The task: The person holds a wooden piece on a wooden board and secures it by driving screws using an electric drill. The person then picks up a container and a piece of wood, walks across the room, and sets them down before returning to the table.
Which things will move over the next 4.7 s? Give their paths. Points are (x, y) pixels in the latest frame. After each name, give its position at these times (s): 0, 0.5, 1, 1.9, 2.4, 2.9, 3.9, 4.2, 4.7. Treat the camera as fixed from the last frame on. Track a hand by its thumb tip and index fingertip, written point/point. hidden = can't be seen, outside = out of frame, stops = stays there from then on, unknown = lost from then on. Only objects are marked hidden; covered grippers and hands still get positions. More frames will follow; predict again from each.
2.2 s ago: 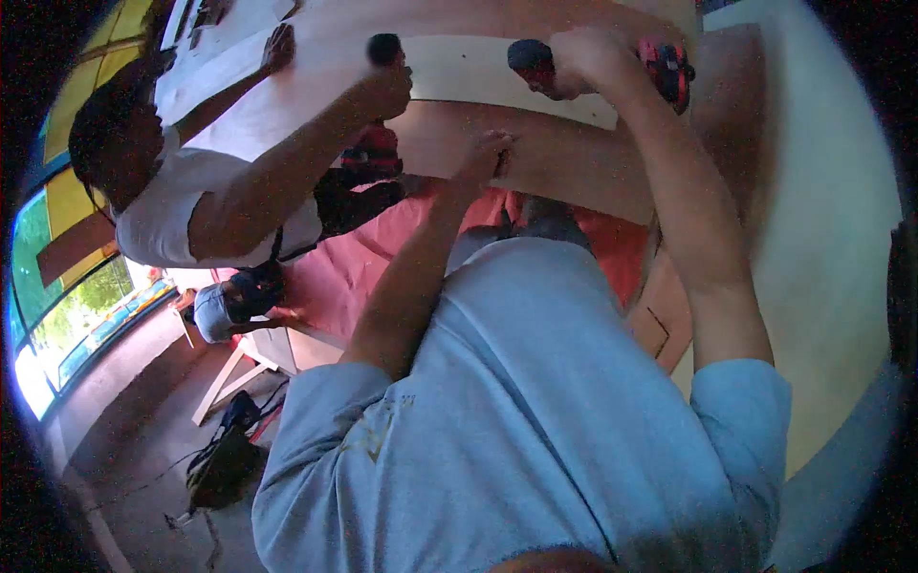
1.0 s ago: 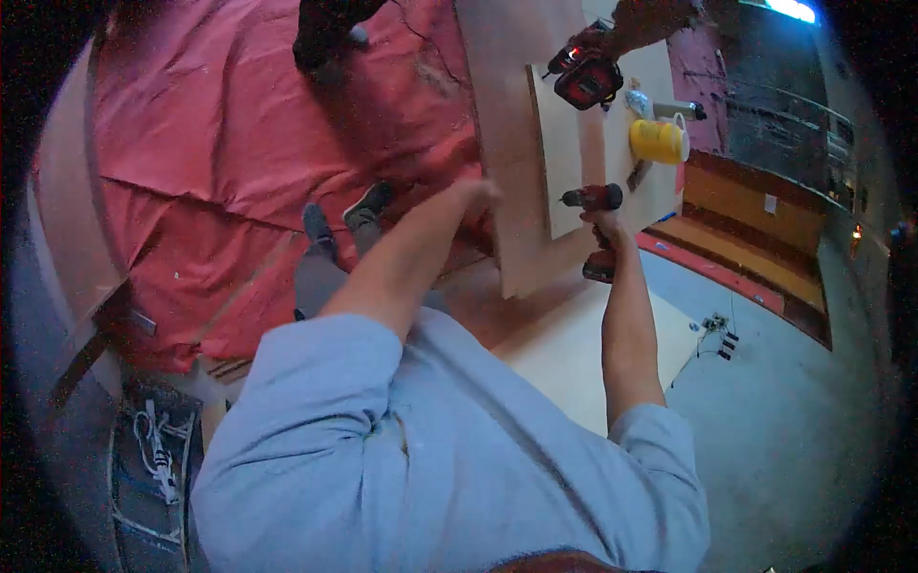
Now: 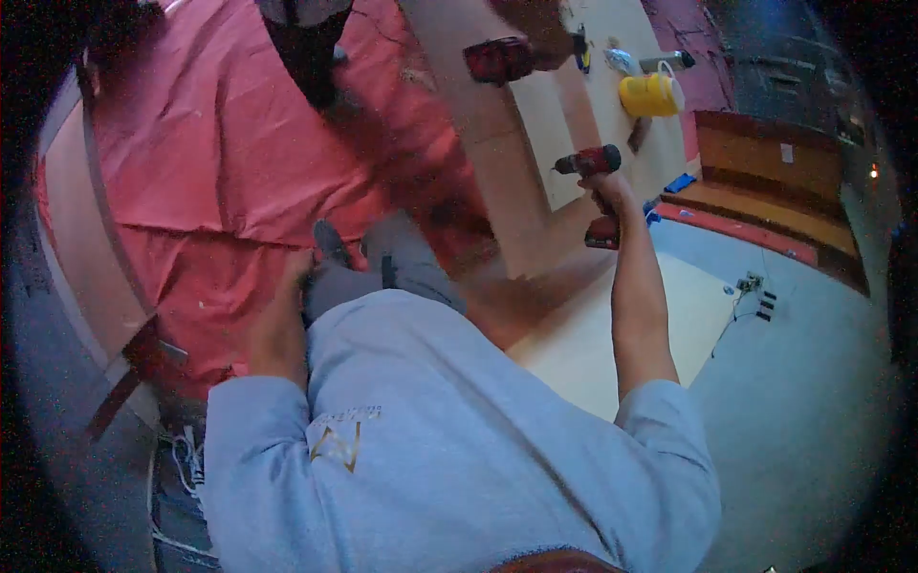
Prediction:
left hand: (318, 252)/(312, 256) (333, 227)/(328, 230) (430, 192)/(415, 188) (418, 108)/(411, 112) (416, 110)/(406, 111) (404, 117)/(393, 121) (422, 109)/(409, 109) (414, 112)/(402, 114) (399, 122)/(389, 124)
right hand: (581, 179)/(592, 179) (593, 176)/(597, 172) (599, 187)/(602, 182) (592, 194)/(595, 179) (596, 187)/(600, 181) stops

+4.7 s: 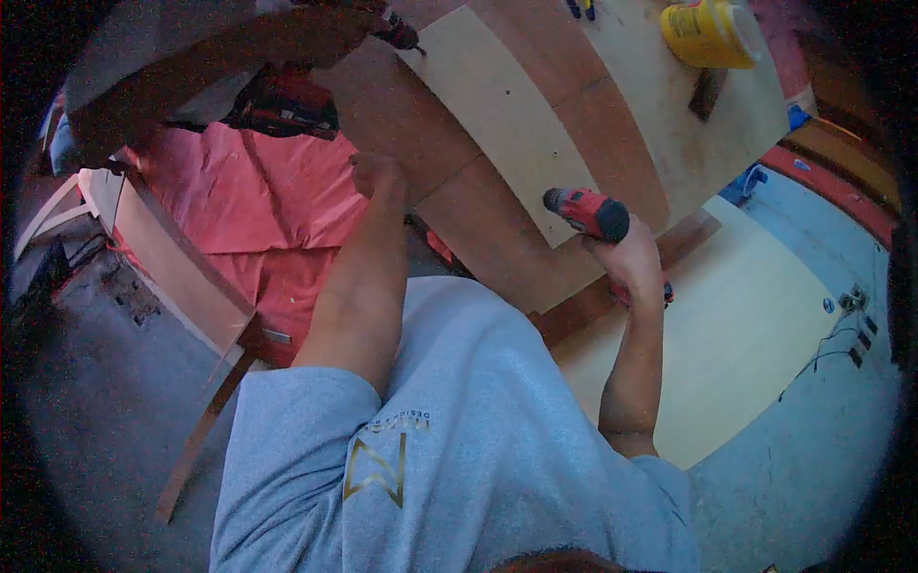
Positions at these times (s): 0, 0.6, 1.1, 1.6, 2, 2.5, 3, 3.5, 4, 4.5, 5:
red and black cordless drill: (602, 235) (604, 234) (603, 232) (603, 231) (598, 231) (593, 241) (577, 256) (581, 261) (571, 248) (539, 283) (527, 262)
left hand: (369, 160)/(361, 165) (370, 157)/(345, 163) (377, 155)/(350, 159) (368, 145)/(363, 156) (351, 139)/(347, 152) (433, 59)/(413, 57) (450, 62)/(431, 65) (441, 88)/(469, 102) (386, 39)/(400, 33) outside/(384, 9) (348, 72)/(349, 53)
right hand: (586, 236)/(602, 219) (584, 236)/(605, 219) (588, 234)/(606, 219) (586, 234)/(596, 207) (573, 236)/(594, 213) (569, 245)/(590, 227) (561, 249)/(579, 236) (569, 256)/(584, 241) (558, 244)/(571, 227) (514, 285)/(540, 255) (506, 253)/(529, 239)

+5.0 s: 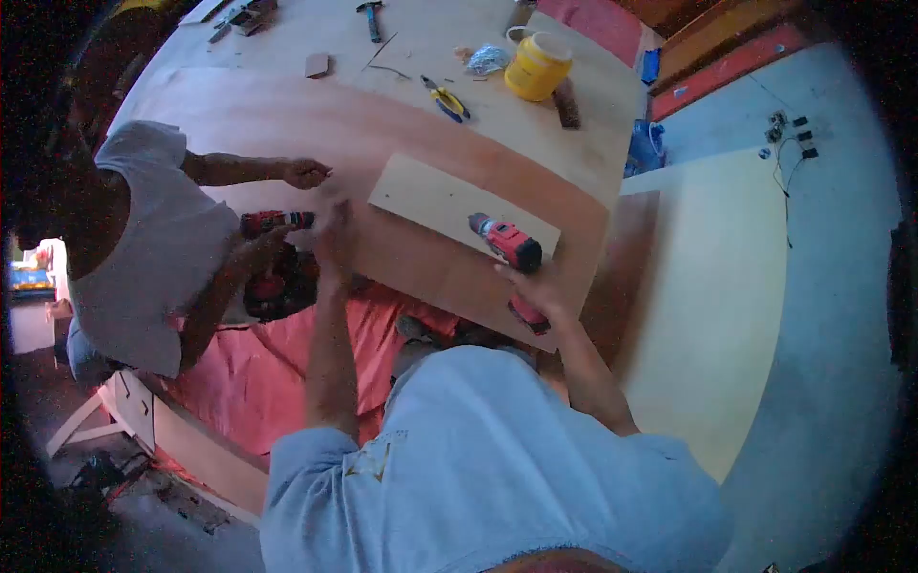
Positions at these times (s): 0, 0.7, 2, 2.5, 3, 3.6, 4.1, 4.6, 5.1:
red and black cordless drill: (516, 268) (523, 264) (574, 212) (566, 206) stops
small wood piece, brown with one pale face: (567, 105) (567, 105) (567, 105) (567, 105) (567, 105) (567, 105) (567, 105) (586, 89) (684, 115)
left hand: (349, 210)/(345, 199) (484, 249)/(483, 259) (475, 356)/(473, 355) (480, 357)/(482, 362) (549, 288)/(533, 271) (547, 279)/(533, 252) (554, 193)/(540, 198) (601, 109)/(583, 102) (683, 134)/(677, 135)
right hand: (500, 267)/(510, 256) (526, 273)/(524, 241) (570, 215)/(571, 196) (561, 358)/(559, 348) (621, 322)/(618, 316) (695, 299)/(693, 296) (693, 288)/(692, 287) (709, 229)/(708, 231) (691, 128)/(684, 129)

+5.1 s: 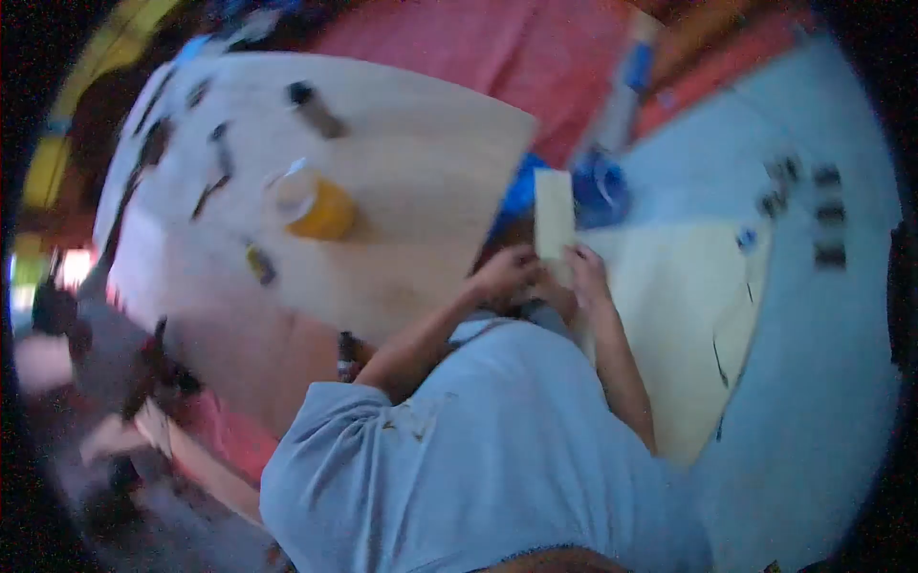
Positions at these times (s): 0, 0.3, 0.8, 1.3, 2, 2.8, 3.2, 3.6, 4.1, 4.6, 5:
yellow plastic container with white lid: (311, 203) (311, 203) (308, 213) (308, 213) (312, 202) (332, 246) (429, 59) outside outside outside outside
small wood piece, brown with one pale face: (554, 222) (555, 224) (570, 204) (583, 188) (617, 127) (605, 72) (595, 27) (565, 53) outside outside outside
left hand: (539, 264)/(539, 259) (274, 207)/(262, 208) (271, 205)/(248, 212) (346, 187)/(327, 186) (352, 179)/(337, 191) (347, 217)/(347, 231) (362, 62)/(372, 75) outside outside outside outside
right hand: (566, 245)/(558, 243) (565, 231)/(565, 232) (572, 201)/(577, 208) (589, 186)/(593, 190) (627, 129)/(627, 136) (618, 66)/(618, 73) (602, 26)/(602, 33) (568, 48)/(572, 53) outside outside outside

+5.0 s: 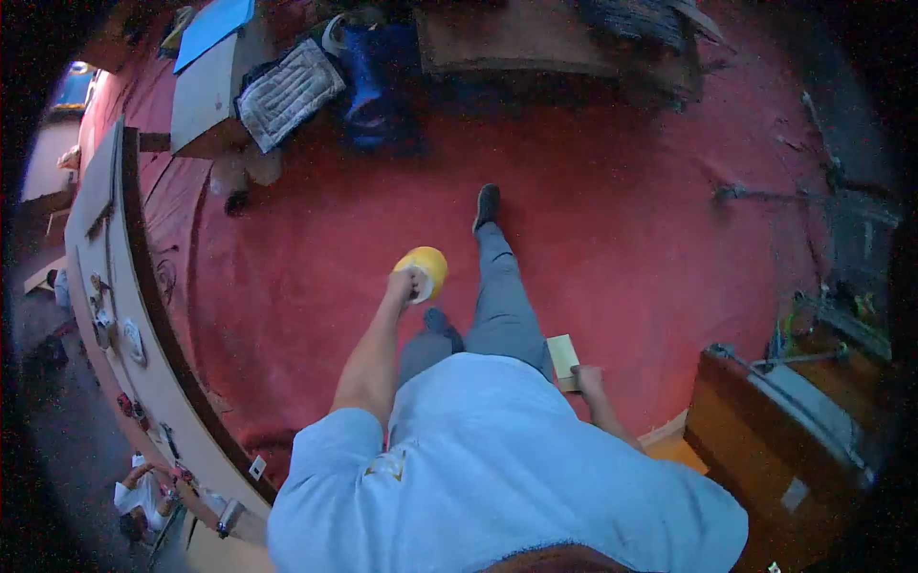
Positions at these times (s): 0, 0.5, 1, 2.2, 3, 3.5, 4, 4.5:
yellow plastic container with white lid: (420, 272) (442, 115) (451, 61) (451, 61) (451, 61) hidden hidden hidden
small wood piece, brown with one pale face: (564, 362) (586, 190) (581, 199) (248, 213) (182, 203) (303, 115) hidden hidden
left hand: (411, 268)/(416, 267) (424, 140)/(425, 149) (416, 201)/(419, 206) (278, 395)/(276, 389) (194, 366)/(202, 360) (210, 373)/(218, 374) (149, 334)/(156, 330) (137, 382)/(142, 378)
right hand: (569, 368)/(570, 366) (598, 193)/(595, 200) (593, 198)/(594, 205) (252, 207)/(264, 207) (179, 200)/(185, 207) (299, 116)/(311, 117) (261, 188)/(273, 182) (84, 300)/(92, 296)

